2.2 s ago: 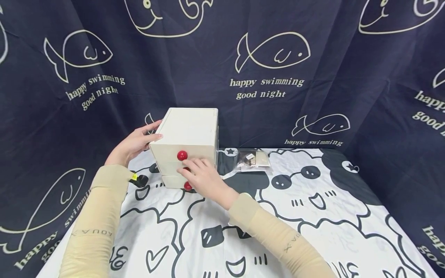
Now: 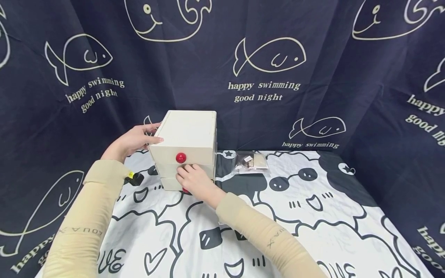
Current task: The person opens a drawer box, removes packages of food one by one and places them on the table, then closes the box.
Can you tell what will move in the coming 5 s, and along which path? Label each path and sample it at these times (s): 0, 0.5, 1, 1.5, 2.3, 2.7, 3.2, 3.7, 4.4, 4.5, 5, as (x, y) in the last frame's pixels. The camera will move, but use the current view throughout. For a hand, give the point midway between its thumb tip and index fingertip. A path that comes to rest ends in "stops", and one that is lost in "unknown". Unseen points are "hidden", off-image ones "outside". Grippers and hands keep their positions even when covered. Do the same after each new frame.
cream middle drawer with red knob: (179, 171) (178, 171) (179, 170) (178, 171) (183, 174) (183, 175) (182, 178) (182, 180) (181, 183) stops
right hand: (185, 177) (185, 175) (185, 176) (184, 175) (183, 180) (182, 182) (181, 187) (179, 193) (178, 200) (178, 201) (177, 208)

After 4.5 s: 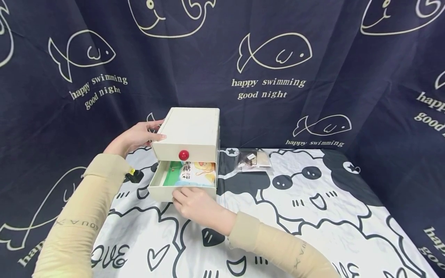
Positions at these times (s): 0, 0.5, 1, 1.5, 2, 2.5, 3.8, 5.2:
right hand: (181, 198) (180, 205) (178, 209) (178, 206) (176, 209) (182, 196) (199, 189) (205, 183)

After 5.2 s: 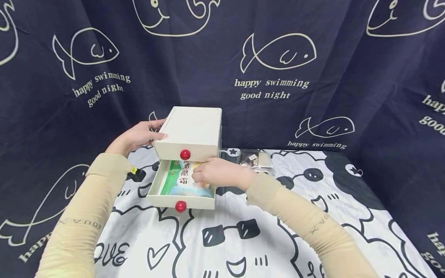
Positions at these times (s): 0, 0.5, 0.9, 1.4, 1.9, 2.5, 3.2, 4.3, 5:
light blue and white food packet: (194, 178) (194, 178) (194, 179) (192, 180) (192, 180) (191, 179) (190, 178) (186, 178) (181, 180)
right hand: (206, 183) (204, 186) (200, 191) (195, 191) (194, 192) (194, 192) (195, 185) (189, 179) (187, 178)

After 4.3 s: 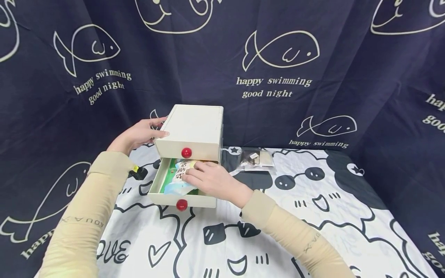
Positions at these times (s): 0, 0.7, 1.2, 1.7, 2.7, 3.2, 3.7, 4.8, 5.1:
light blue and white food packet: (188, 176) (183, 178) (182, 181) (186, 179) (219, 164) (233, 163) (243, 160) (271, 146) (276, 145)
right hand: (190, 177) (189, 176) (190, 176) (198, 171) (235, 156) (247, 153) (258, 151) (282, 138) (289, 137)

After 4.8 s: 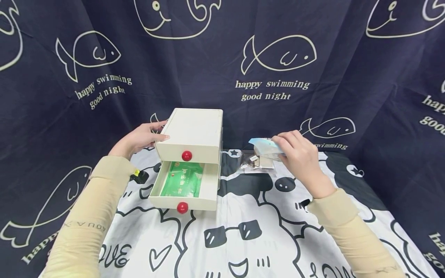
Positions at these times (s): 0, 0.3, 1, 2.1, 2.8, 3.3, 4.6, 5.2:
light blue and white food packet: (270, 148) (275, 147) (286, 147) (293, 146) (294, 148) (293, 151) (298, 161) (299, 163)
right hand: (281, 140) (288, 139) (298, 139) (301, 140) (300, 143) (297, 146) (293, 155) (292, 159)

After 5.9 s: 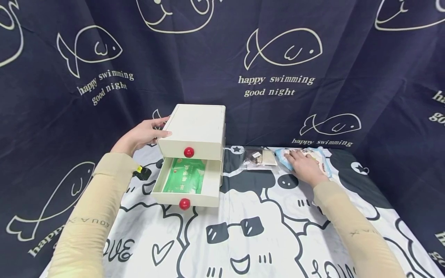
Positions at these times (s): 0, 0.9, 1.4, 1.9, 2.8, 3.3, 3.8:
right hand: (292, 163) (294, 158) (292, 151) (286, 151) (273, 145) (260, 145) (240, 153)

